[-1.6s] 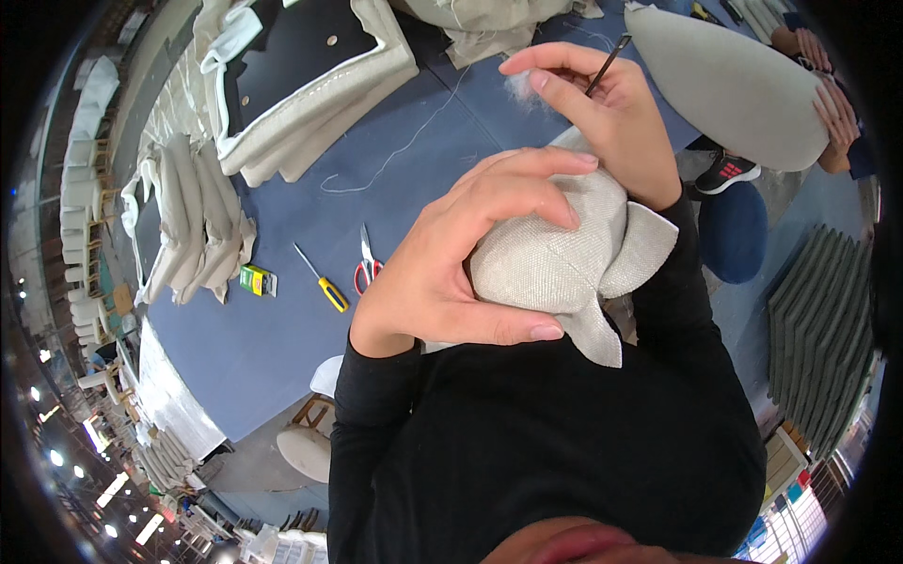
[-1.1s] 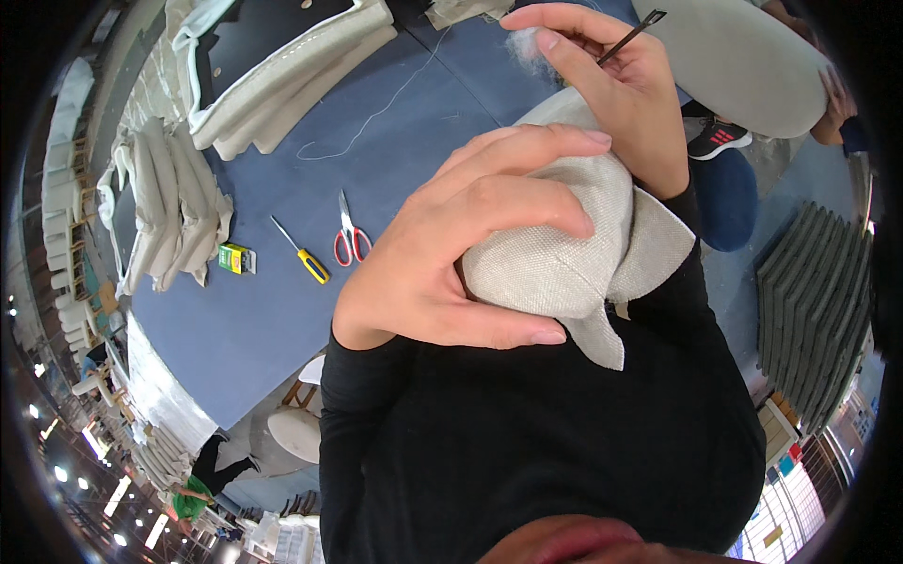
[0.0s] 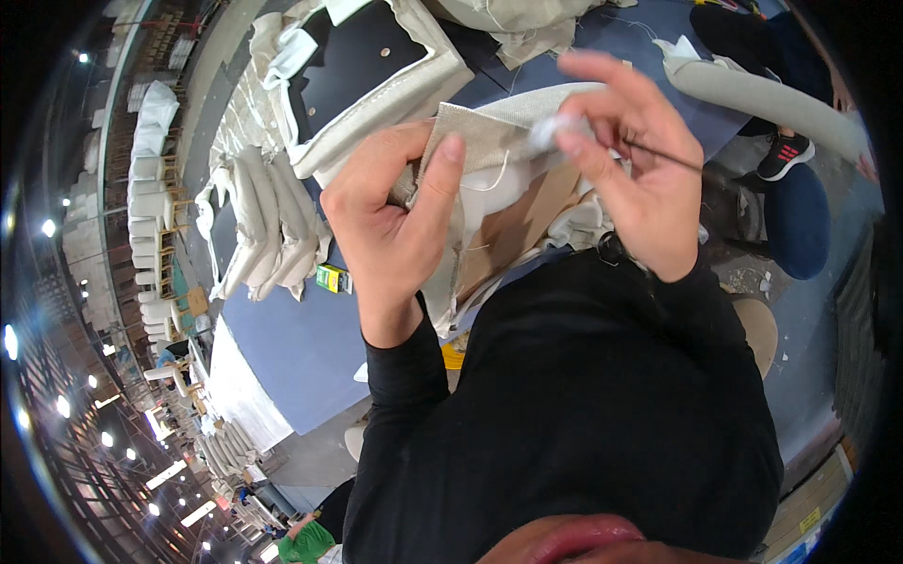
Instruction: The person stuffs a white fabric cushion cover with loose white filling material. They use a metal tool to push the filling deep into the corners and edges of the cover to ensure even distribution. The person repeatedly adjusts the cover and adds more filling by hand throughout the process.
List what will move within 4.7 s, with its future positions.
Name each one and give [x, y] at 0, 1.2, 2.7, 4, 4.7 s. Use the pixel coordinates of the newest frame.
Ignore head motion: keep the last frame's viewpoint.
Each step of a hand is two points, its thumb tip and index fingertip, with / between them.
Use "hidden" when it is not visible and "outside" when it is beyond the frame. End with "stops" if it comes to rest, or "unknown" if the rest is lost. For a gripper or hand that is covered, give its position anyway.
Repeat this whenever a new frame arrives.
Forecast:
beige fabric-covered cushion: [501, 197] [482, 183] [494, 255] [535, 285] [551, 282]
thin metal stuffing tool: [652, 152] [508, 176] hidden [686, 235] [643, 152]
left hand: [451, 144]/[438, 141] [418, 163]/[404, 155] [498, 361]/[465, 195] [494, 364]/[533, 273] [543, 315]/[603, 219]
right hand: [565, 137]/[554, 88] [548, 189]/[526, 171] [570, 249]/[554, 238] [631, 282]/[636, 216] [642, 147]/[599, 134]

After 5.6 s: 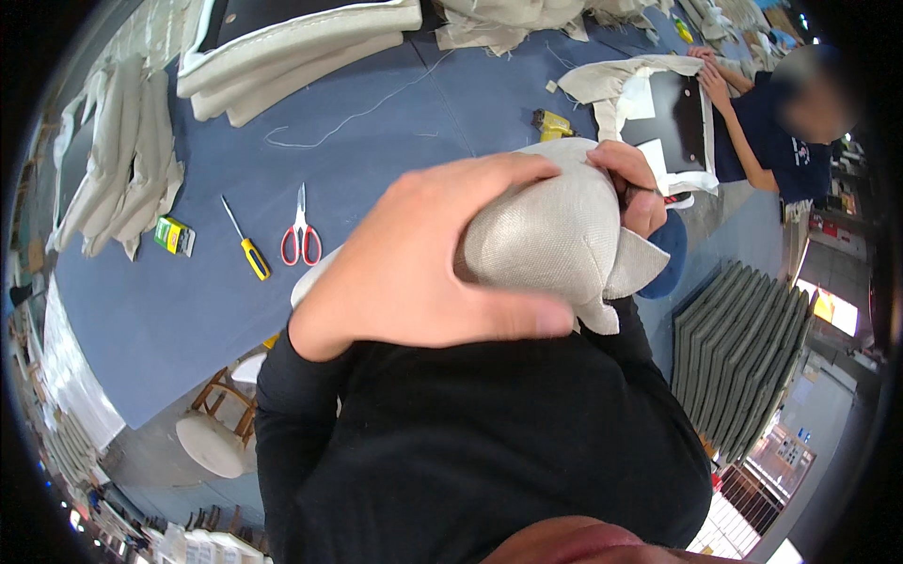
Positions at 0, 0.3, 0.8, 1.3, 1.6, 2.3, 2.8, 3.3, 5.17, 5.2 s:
beige fabric-covered cushion: [536, 240] [525, 248] [540, 262] [517, 280] [514, 276] [512, 281] [513, 280] [515, 272] [472, 221] [471, 221]
thin metal stuffing tool: [642, 190] [624, 206] [632, 226] [632, 222] [630, 232] [637, 238] [632, 240] [626, 230] [600, 107] [601, 110]
left hand: [538, 301]/[554, 172] [521, 298]/[562, 200] [531, 359]/[593, 202] [500, 312]/[545, 277] [486, 324]/[534, 282] [516, 329]/[576, 274] [498, 341]/[547, 286] [501, 321]/[546, 287] [418, 238]/[431, 167] [418, 237]/[431, 166]
right hand: [653, 191]/[591, 157] [642, 222]/[583, 165] [637, 222]/[581, 180] [637, 215]/[582, 177] [638, 223]/[579, 181] [640, 235]/[589, 191] [637, 232]/[584, 190] [635, 223]/[581, 186] [608, 121]/[589, 156] [609, 124]/[589, 158]

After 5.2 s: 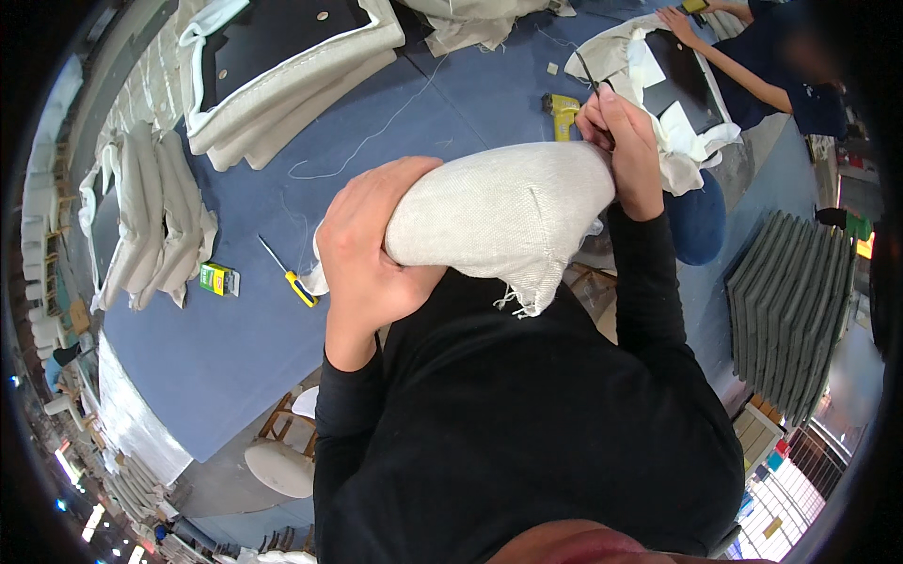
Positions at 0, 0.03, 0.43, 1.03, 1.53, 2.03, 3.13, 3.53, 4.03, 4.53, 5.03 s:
beige fabric-covered cushion: [501, 214] [500, 215] [468, 248] [482, 219] [482, 219] [479, 190] [491, 182] [466, 157] [504, 220] stops
thin metal stuffing tool: [591, 78] [593, 80] [532, 134] outside hidden hidden hidden hidden hidden hidden hidden
large wad of white filling: hidden hidden hidden outside outside outside outside outside hidden outside [467, 29]
left hand: [443, 239]/[438, 172] [442, 239]/[438, 171] [417, 261]/[442, 196] unknown
right hand: [602, 90]/[594, 128] [604, 93]/[595, 130] [553, 138]/[568, 170] outside outside outside outside unknown

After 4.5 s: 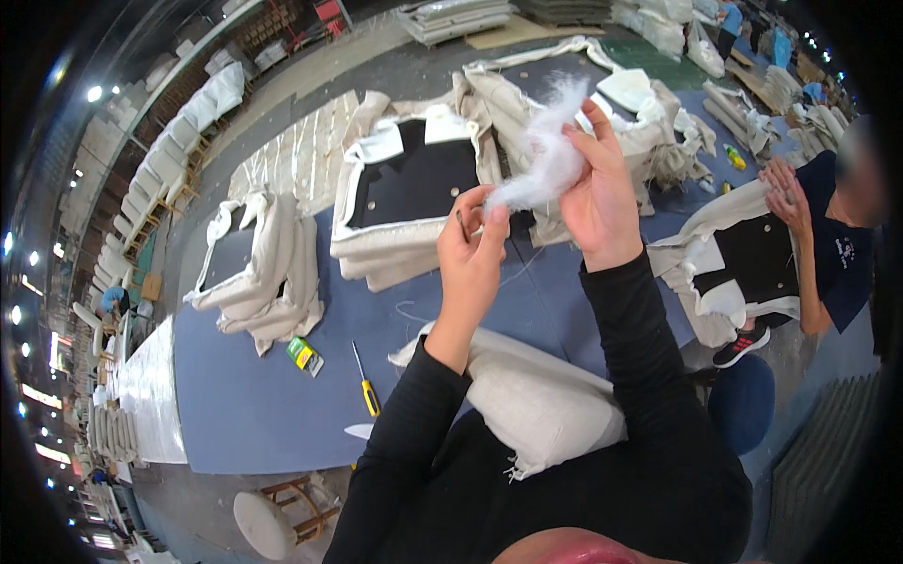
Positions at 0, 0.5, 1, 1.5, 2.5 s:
thin metal stuffing tool: hidden hidden [495, 230] [414, 237] [532, 261]
large wad of white filling: [550, 155] [538, 254] [554, 234] [573, 284] [582, 287]
left hand: [499, 206]/[493, 199] [526, 214]/[525, 216] [526, 210]/[522, 211] [450, 216]/[457, 222] [559, 249]/[559, 240]
right hand: [572, 131]/[576, 102] [547, 259]/[546, 207] [552, 231]/[546, 240] [567, 269]/[556, 267] [575, 239]/[557, 274]

